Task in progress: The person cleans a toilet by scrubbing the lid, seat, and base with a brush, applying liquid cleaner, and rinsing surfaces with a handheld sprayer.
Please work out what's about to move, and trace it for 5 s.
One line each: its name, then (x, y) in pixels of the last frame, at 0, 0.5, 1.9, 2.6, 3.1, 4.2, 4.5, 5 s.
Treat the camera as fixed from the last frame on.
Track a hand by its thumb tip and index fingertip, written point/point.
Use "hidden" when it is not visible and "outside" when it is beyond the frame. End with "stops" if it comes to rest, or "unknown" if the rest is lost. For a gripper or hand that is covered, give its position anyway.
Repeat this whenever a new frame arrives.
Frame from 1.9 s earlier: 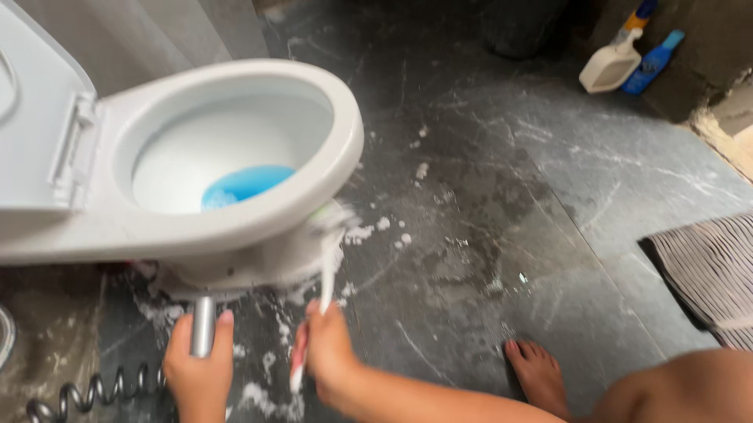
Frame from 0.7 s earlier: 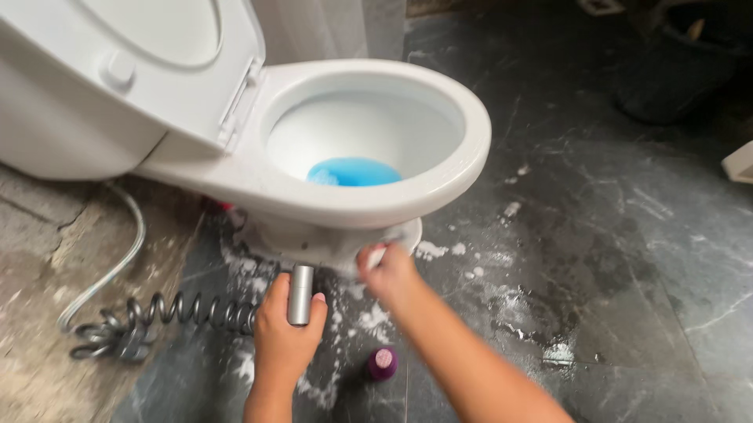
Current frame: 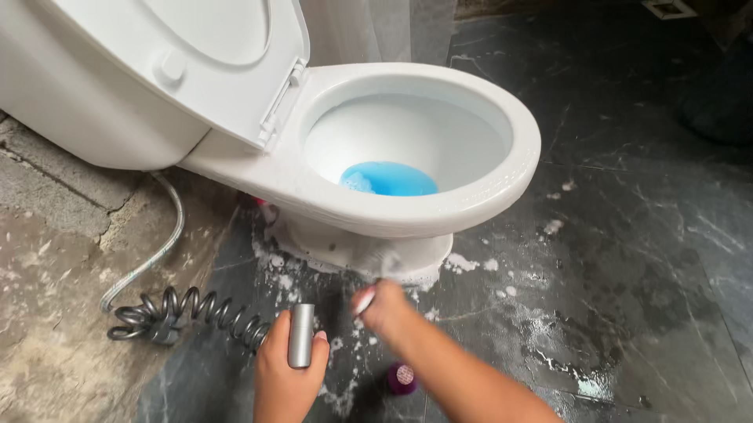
white scrub brush with pink grip: (379, 278) (433, 265) (394, 280) (455, 267) (449, 267) (416, 267) (405, 265) (423, 268)
silver handheld sprayer with coiled hose: (301, 336) (313, 338) (332, 362) (335, 364) (350, 363) (355, 357) (356, 350) (355, 359)
left hand: (322, 331)/(300, 316) (330, 337)/(305, 319) (342, 365)/(327, 346) (346, 366)/(328, 347) (359, 368)/(340, 340) (363, 360)/(345, 345) (364, 355)/(346, 342) (364, 362)/(348, 352)
right hand: (382, 267)/(377, 272) (421, 271)/(415, 270) (387, 280)/(379, 283) (476, 275)/(455, 264) (473, 268)/(447, 264) (451, 264)/(425, 262) (428, 266)/(413, 259) (452, 268)/(438, 263)

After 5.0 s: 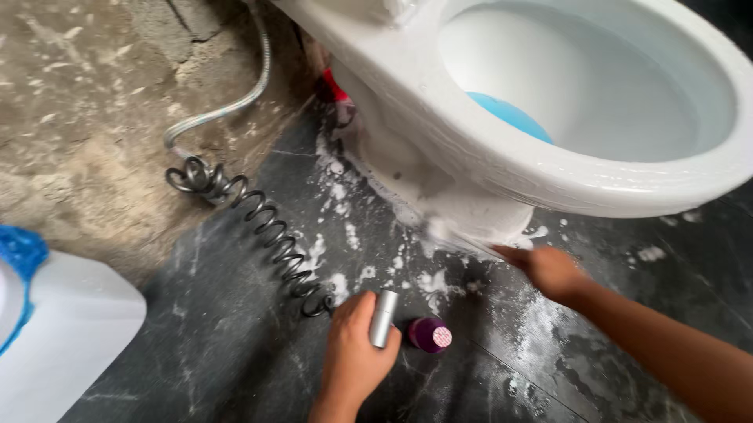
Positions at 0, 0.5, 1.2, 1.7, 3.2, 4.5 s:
white scrub brush with pink grip: (480, 247) (463, 232) (391, 141) (381, 145) (400, 178) (412, 164)
silver handheld sprayer with coiled hose: (382, 318) (375, 306) (369, 296) (371, 295) (314, 293) (337, 200)
left hand: (391, 326)/(377, 306) (384, 312)/(367, 287) (377, 303)/(359, 277) (381, 302)/(358, 271) (334, 292)/(332, 284) (347, 201)/(339, 199)
right hand: (516, 261)/(499, 249) (476, 236)/(465, 222) (411, 156)/(406, 143) (396, 165)/(393, 150) (416, 191)/(413, 193) (427, 187)/(417, 172)

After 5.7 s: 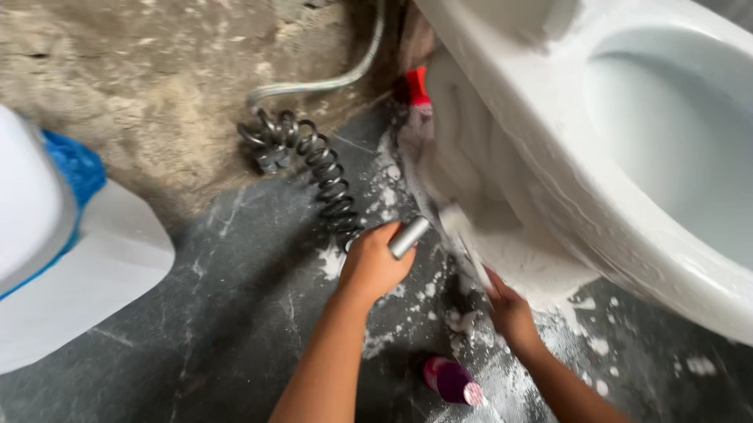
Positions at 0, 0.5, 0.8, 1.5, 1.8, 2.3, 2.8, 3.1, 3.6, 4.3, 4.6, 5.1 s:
white scrub brush with pink grip: (473, 258) (490, 259) (490, 280) (500, 232) (499, 236) (479, 197) (487, 199) (451, 186) (471, 188) (449, 177) (472, 203) (487, 216)
silver handheld sprayer with coiled hose: (407, 237) (405, 211) (382, 215) (412, 251) (405, 254) (365, 267) (359, 276) (364, 270) (361, 270) (365, 279) (350, 273) (370, 275)
left hand: (422, 238)/(408, 236) (393, 196)/(394, 220) (373, 207)/(378, 229) (394, 234)/(406, 253) (391, 242)/(392, 265) (346, 257)/(351, 283) (336, 264)/(346, 291) (338, 259)/(355, 283) (342, 261)/(354, 280) (346, 274)/(351, 298) (329, 271)/(347, 290) (349, 267)/(360, 293)
right hand: (493, 278)/(486, 263) (504, 282)/(496, 283) (506, 306)/(496, 316) (499, 253)/(499, 229) (496, 248)/(498, 229) (485, 235)/(484, 224) (481, 214)/(482, 210) (463, 197)/(463, 195) (487, 208)/(475, 181) (459, 193)/(454, 172) (481, 216)/(473, 194) (487, 222)/(487, 215)

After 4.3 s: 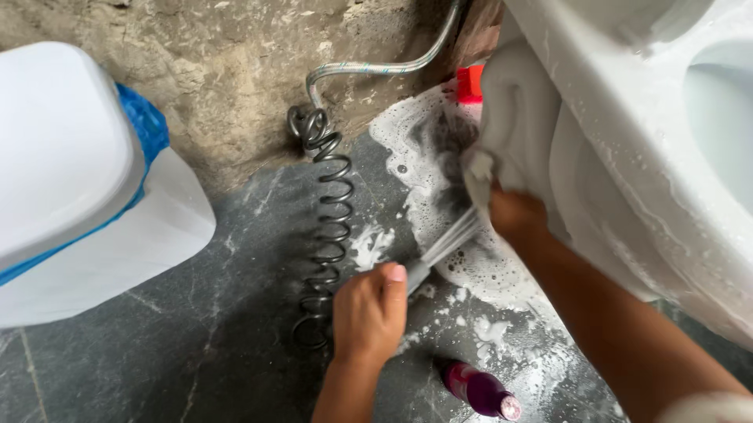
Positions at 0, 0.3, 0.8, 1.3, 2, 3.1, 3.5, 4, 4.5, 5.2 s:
white scrub brush with pink grip: (492, 183) (512, 213) (524, 228) (504, 281) (551, 367) (502, 258) (493, 263) (491, 281) outside (478, 372)
silver handheld sprayer with coiled hose: (413, 276) (400, 267) (419, 272) (432, 301) (404, 284) (408, 296) (397, 258) (428, 262) (500, 336) (464, 300)
left hand: (396, 268)/(394, 293) (382, 262)/(393, 284) (402, 262)/(403, 289) (423, 275)/(412, 308) (396, 275)/(388, 288) (401, 275)/(391, 295) (390, 230)/(397, 256) (446, 275)/(422, 274) (513, 352)/(490, 337) (483, 314)/(457, 308)
right hand: (501, 201)/(497, 179) (520, 228)/(513, 205) (524, 235)/(523, 228) (515, 311)/(510, 277) (562, 393)/(542, 354) (492, 288)/(502, 270) (481, 285)/(496, 268) (489, 297)/(498, 283) outside (503, 400)/(483, 360)

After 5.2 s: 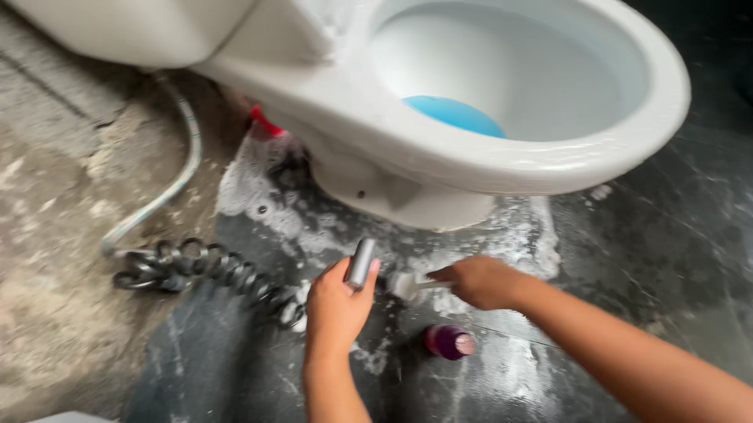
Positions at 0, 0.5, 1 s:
white scrub brush with pink grip: (432, 284) (386, 189) (401, 188)
silver handheld sprayer with coiled hose: (360, 263) (347, 256) (341, 246)
left hand: (376, 261)/(363, 270) (365, 247)/(348, 268) (364, 243)/(346, 267)
right hand: (459, 287)/(429, 273) (404, 215)/(392, 188) (417, 203)/(414, 189)

